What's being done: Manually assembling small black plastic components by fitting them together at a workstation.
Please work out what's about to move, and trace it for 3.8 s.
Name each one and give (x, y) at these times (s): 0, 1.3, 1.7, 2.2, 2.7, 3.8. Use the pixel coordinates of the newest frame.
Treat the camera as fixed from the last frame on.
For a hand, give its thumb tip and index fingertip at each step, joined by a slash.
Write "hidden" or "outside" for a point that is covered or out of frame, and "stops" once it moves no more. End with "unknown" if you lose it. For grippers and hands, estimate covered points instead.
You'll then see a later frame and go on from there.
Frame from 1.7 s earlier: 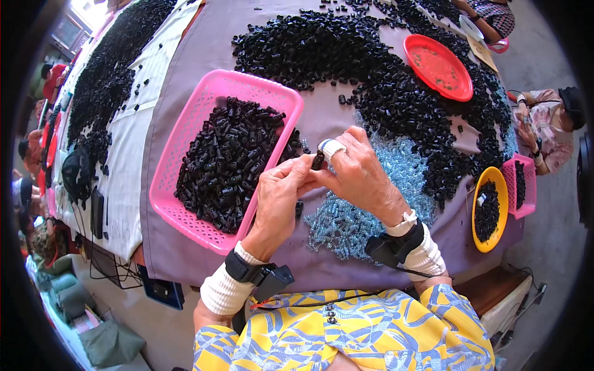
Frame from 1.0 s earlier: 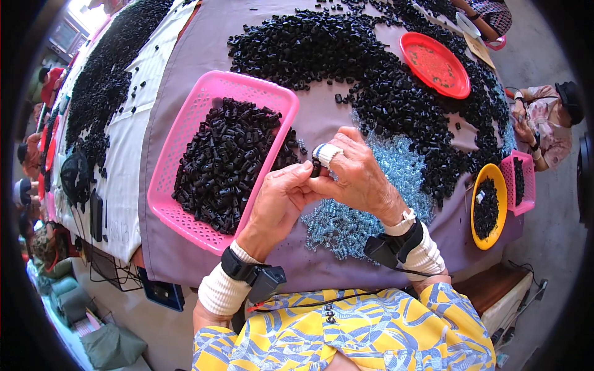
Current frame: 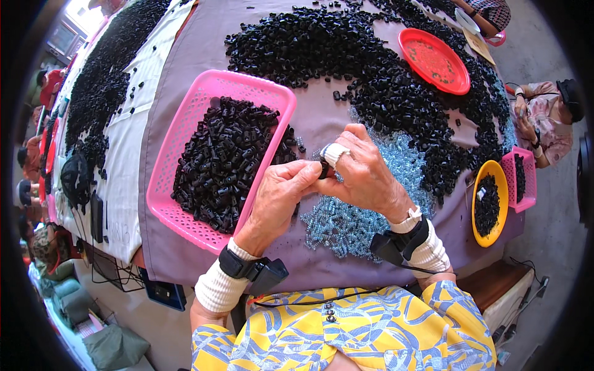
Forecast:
small black plastic component: (323, 169) (236, 160) hidden hidden hidden hidden
left hand: (313, 167)/(323, 171) (228, 162)/(237, 159) (191, 164)/(202, 174) (294, 180)/(292, 164) (292, 175)/(293, 168) (295, 177)/(297, 166)
right hand: (320, 180)/(331, 165) (322, 165)/(327, 151) (302, 175)/(308, 167) (306, 180)/(317, 163) (313, 175)/(319, 157) (319, 170)/(323, 163)

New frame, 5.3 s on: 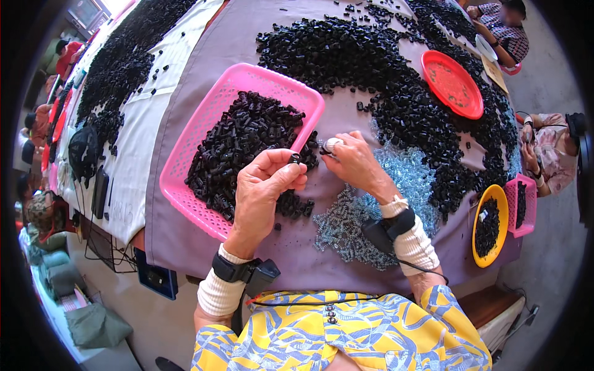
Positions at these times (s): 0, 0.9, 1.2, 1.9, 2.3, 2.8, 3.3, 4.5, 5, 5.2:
small black plastic component: (295, 160) (313, 159) (316, 162) (319, 165) (319, 166) (320, 170) (326, 174) stops
tiny black plastic insert: hidden (328, 157) (324, 155) hidden hidden hidden hidden hidden (337, 167) (333, 167)
left hand: (294, 165)/(294, 155) (313, 165)/(312, 155) (316, 169)/(315, 156) (319, 173)/(319, 161) (317, 174)/(319, 159) (318, 178)/(320, 163) (322, 180)/(326, 167) (320, 181)/(324, 166) (322, 178)/(326, 165) (324, 176)/(328, 163)
right hand: (326, 157)/(330, 151) (336, 163)/(341, 156) (332, 162)/(337, 153) (337, 167)/(338, 160) (336, 170)/(338, 163) (337, 174)/(339, 168) (339, 173)/(342, 170) (337, 176)/(341, 170) (340, 171)/(348, 165) (339, 172)/(346, 167)

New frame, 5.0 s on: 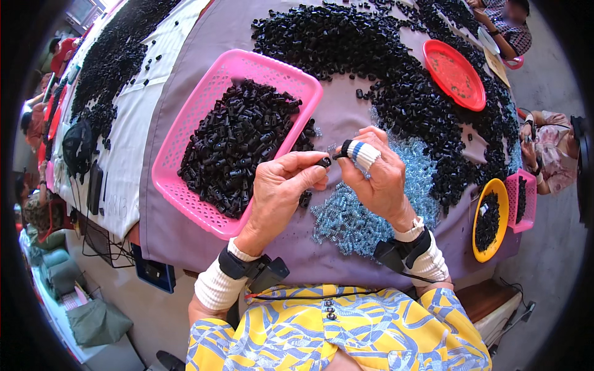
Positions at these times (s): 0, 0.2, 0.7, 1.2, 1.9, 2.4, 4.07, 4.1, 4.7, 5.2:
small black plastic component: (324, 162) (325, 161) (324, 164) (326, 165) (326, 161) (331, 159) (335, 168) (336, 168) (337, 177) (331, 179)
left hand: (320, 169)/(325, 155) (322, 167)/(326, 153) (320, 173)/(323, 156) (321, 173)/(326, 158) (318, 170)/(323, 154) (321, 163)/(326, 155) (319, 160)/(335, 166) (318, 159)/(335, 166) (322, 166)/(341, 185) (324, 183)/(334, 186)
right hand: (339, 161)/(348, 155) (337, 163)/(346, 157) (335, 169)/(341, 162) (340, 172)/(343, 166) (337, 169)/(340, 168) (326, 170)/(337, 157) (333, 174)/(345, 169) (333, 174)/(345, 170) (330, 185)/(344, 177) (323, 191)/(337, 176)

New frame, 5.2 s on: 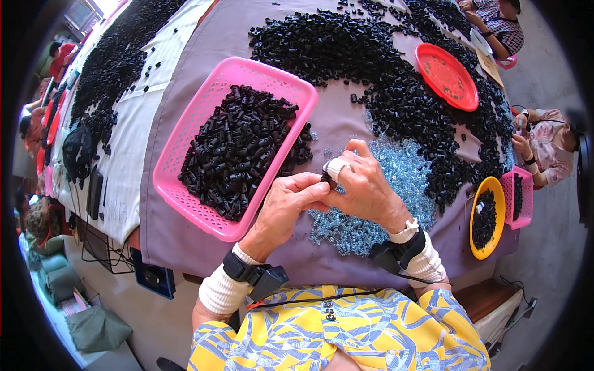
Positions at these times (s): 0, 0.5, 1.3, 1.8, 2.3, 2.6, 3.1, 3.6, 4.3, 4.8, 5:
left hand: (321, 184)/(330, 187) (224, 154)/(251, 160) (263, 164)/(276, 165) (260, 163)/(275, 164) (279, 169)/(289, 164) (280, 170)/(290, 165) (317, 190)/(321, 183) (311, 182)/(317, 181) (279, 176)/(287, 169) (309, 183)/(311, 175) (319, 186)/(323, 180)
right hand: (320, 191)/(333, 177) (343, 158)/(343, 148) (338, 143)/(332, 136) (338, 163)/(337, 161) (324, 170)/(324, 170) (314, 194)/(313, 192) (324, 200)/(330, 188) (339, 172)/(343, 166) (307, 211)/(309, 209) (328, 192)/(328, 171) (323, 200)/(323, 180)

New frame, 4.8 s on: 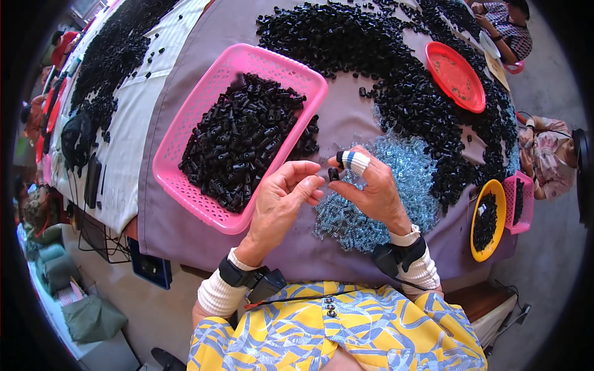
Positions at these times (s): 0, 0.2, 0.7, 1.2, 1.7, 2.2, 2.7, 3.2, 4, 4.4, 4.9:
small black plastic component: (333, 174) (333, 184) (329, 181) (326, 181) (325, 196) (322, 175) (328, 176) (330, 174) (302, 156) (331, 156) (329, 151)
tiny black plastic insert: hidden hidden hidden hidden hidden (338, 169) hidden hidden (330, 166) (340, 161) (344, 158)
left hand: (315, 177)/(317, 168) (325, 180)/(328, 174) (322, 180)/(326, 170) (317, 181)/(320, 174) (318, 198)/(325, 189) (316, 178)/(319, 170) (324, 179)/(326, 169) (327, 177)/(330, 168) (296, 159)/(300, 148) (329, 160)/(329, 151) (326, 155)/(326, 144)
right hand: (334, 187)/(335, 165) (329, 195)/(330, 174) (332, 161)/(333, 159) (328, 162)/(329, 158) (324, 166)/(327, 164) (340, 177)/(346, 172) (341, 177)/(346, 176) (334, 179)/(345, 169) (332, 169)/(334, 164) (342, 168)/(349, 156) (340, 168)/(349, 155)

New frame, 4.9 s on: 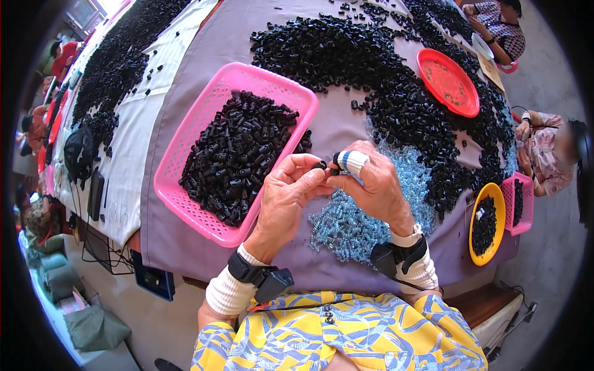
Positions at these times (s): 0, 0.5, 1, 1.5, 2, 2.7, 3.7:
tiny black plastic insert: (334, 172) (333, 168) (332, 164) (331, 160) (330, 162) hidden hidden
right hand: (331, 181)/(339, 169) (329, 189)/(338, 180) (333, 180)/(337, 172) (335, 167)/(343, 161) (339, 171)/(344, 168) (338, 169)/(342, 162) (334, 171)/(340, 166)

